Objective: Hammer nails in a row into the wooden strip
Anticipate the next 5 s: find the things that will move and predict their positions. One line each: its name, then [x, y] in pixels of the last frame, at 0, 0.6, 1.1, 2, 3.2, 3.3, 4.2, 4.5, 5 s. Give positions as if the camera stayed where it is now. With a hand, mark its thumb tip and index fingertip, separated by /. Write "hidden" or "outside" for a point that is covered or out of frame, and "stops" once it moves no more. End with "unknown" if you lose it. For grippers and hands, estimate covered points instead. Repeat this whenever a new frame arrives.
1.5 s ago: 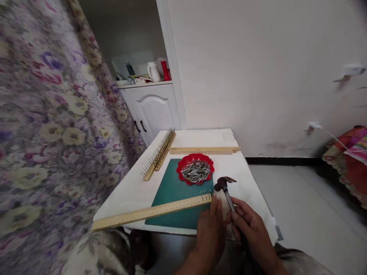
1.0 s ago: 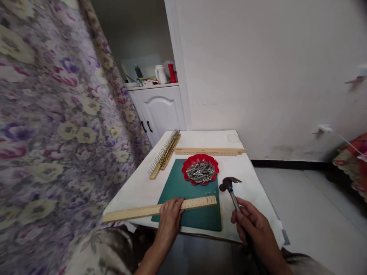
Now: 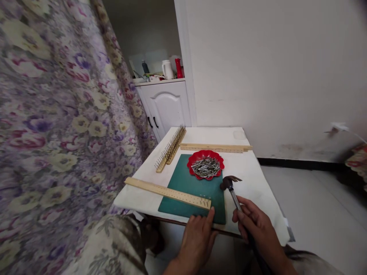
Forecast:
claw hammer: [239, 209] [239, 211] [234, 214] [227, 217] [230, 214] [232, 213] [245, 199] [243, 196] [242, 196]
wooden strip with a few nails: [166, 192] [167, 192] [167, 192] [166, 192] [165, 192] [165, 192] [174, 195] stops
left hand: [212, 231]/[212, 209] [216, 228]/[212, 203] [216, 227]/[211, 204] [217, 228]/[210, 204] [215, 235]/[214, 213] [206, 232]/[208, 218] [203, 198]/[204, 192] [201, 177]/[204, 177] [205, 168]/[207, 170]
right hand: [237, 209]/[233, 198] [237, 211]/[232, 200] [232, 216]/[226, 204] [225, 221]/[220, 207] [228, 217]/[223, 205] [230, 215]/[226, 203] [243, 200]/[240, 189] [242, 198]/[238, 188] [241, 197]/[237, 188]

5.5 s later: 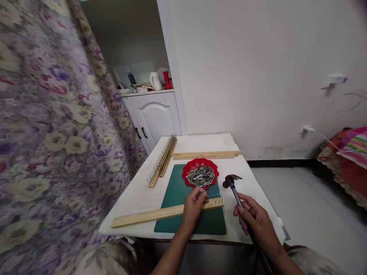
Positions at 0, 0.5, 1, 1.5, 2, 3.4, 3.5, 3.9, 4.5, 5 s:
claw hammer: [241, 207] [241, 207] [239, 208] [226, 215] [225, 216] [226, 216] [227, 216] [232, 210] stops
steel nail: [204, 195] [209, 199] [210, 199] [210, 202] [210, 202] [211, 202] [211, 203] [211, 202] hidden hidden
left hand: [206, 193]/[207, 196] [209, 197]/[211, 200] [209, 197]/[212, 200] [210, 198]/[211, 203] [209, 199]/[210, 204] [210, 199]/[211, 205] [210, 199]/[211, 205] [208, 201]/[210, 202] [197, 176]/[198, 178] [196, 178]/[199, 179]
right hand: [238, 204]/[234, 194] [239, 205]/[234, 195] [237, 207]/[232, 196] [223, 215]/[218, 204] [222, 215]/[218, 205] [224, 217]/[219, 206] [225, 216]/[219, 205] [231, 210]/[226, 200] stops

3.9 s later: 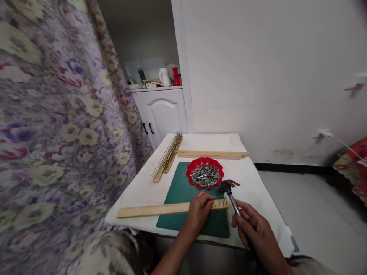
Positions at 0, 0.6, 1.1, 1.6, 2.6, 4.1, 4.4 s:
claw hammer: [238, 213] [239, 211] [240, 212] [242, 215] [235, 224] [234, 224] [237, 219]
steel nail: hidden hidden [201, 173] [213, 200] [215, 205] stops
left hand: [212, 200]/[214, 202] [201, 175]/[202, 177] [200, 176]/[203, 177] [212, 201]/[213, 203] [213, 202]/[217, 206] stops
right hand: [236, 213]/[231, 202] [238, 211]/[232, 200] [238, 212]/[233, 202] [239, 213]/[235, 203] [233, 226]/[226, 213] [232, 226]/[225, 213] [237, 221]/[230, 209]

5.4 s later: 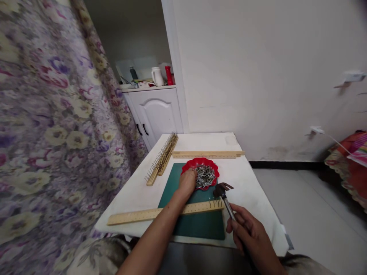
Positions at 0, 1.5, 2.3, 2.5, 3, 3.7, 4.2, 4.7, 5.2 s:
claw hammer: [232, 216] [234, 219] [223, 221] [222, 221] [223, 220] [222, 223] [225, 221] [230, 218] [235, 213]
left hand: [196, 176]/[197, 179] [204, 201]/[206, 201] [206, 202]/[206, 207] [206, 202]/[206, 207] [206, 202]/[207, 207] [206, 202]/[206, 208] [206, 203]/[208, 207] [203, 208]/[204, 204] [201, 208]/[202, 202]
right hand: [231, 218]/[225, 206] [232, 219]/[227, 208] [221, 222]/[216, 209] [219, 222]/[215, 208] [220, 220]/[217, 207] [219, 225]/[215, 212] [222, 222]/[219, 210] [228, 219]/[224, 205] [234, 213]/[229, 200]

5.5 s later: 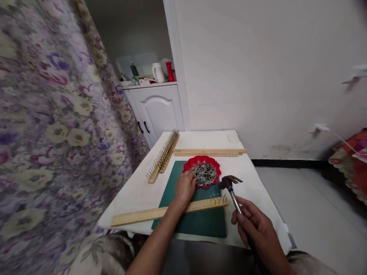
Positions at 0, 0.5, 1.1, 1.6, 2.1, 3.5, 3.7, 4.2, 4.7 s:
claw hammer: [239, 209] [237, 212] [239, 216] [240, 217] hidden [231, 226] [231, 225] [229, 226] [237, 217]
steel nail: hidden hidden [207, 201] [227, 223] [211, 210] [212, 205] stops
left hand: [196, 179]/[197, 180] [197, 175]/[198, 177] [207, 193]/[204, 194] [226, 222]/[222, 224] [211, 214]/[213, 216] [210, 204]/[212, 206] [209, 204]/[212, 207] [209, 205]/[211, 209] [204, 201]/[207, 202]
right hand: [239, 211]/[232, 198] [236, 212]/[230, 200] [233, 218]/[230, 201] [233, 219]/[232, 200] unknown

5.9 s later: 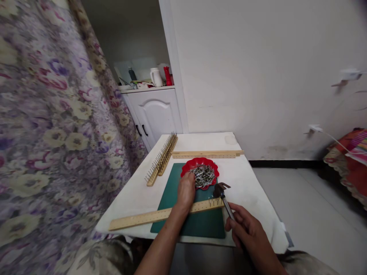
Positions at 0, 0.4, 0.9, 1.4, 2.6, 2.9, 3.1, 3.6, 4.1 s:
claw hammer: [232, 216] [233, 217] [234, 216] [234, 217] [218, 219] [218, 220] [218, 220] [229, 214] [240, 206]
steel nail: hidden [192, 194] [200, 201] [205, 201] [204, 203] [205, 203] [205, 203] [205, 204] hidden
left hand: [194, 179]/[197, 181] [194, 192]/[194, 191] [200, 198]/[198, 201] [205, 198]/[208, 202] [204, 200]/[204, 209] [205, 201]/[204, 209] [204, 201]/[204, 209] [197, 213]/[198, 202] [197, 209]/[200, 202]
right hand: [229, 217]/[225, 205] [230, 216]/[226, 204] [231, 215]/[226, 204] [230, 217]/[226, 205] [215, 221]/[212, 208] [216, 221]/[212, 208] [215, 221]/[211, 209] [226, 213]/[223, 199] [238, 205]/[235, 193]

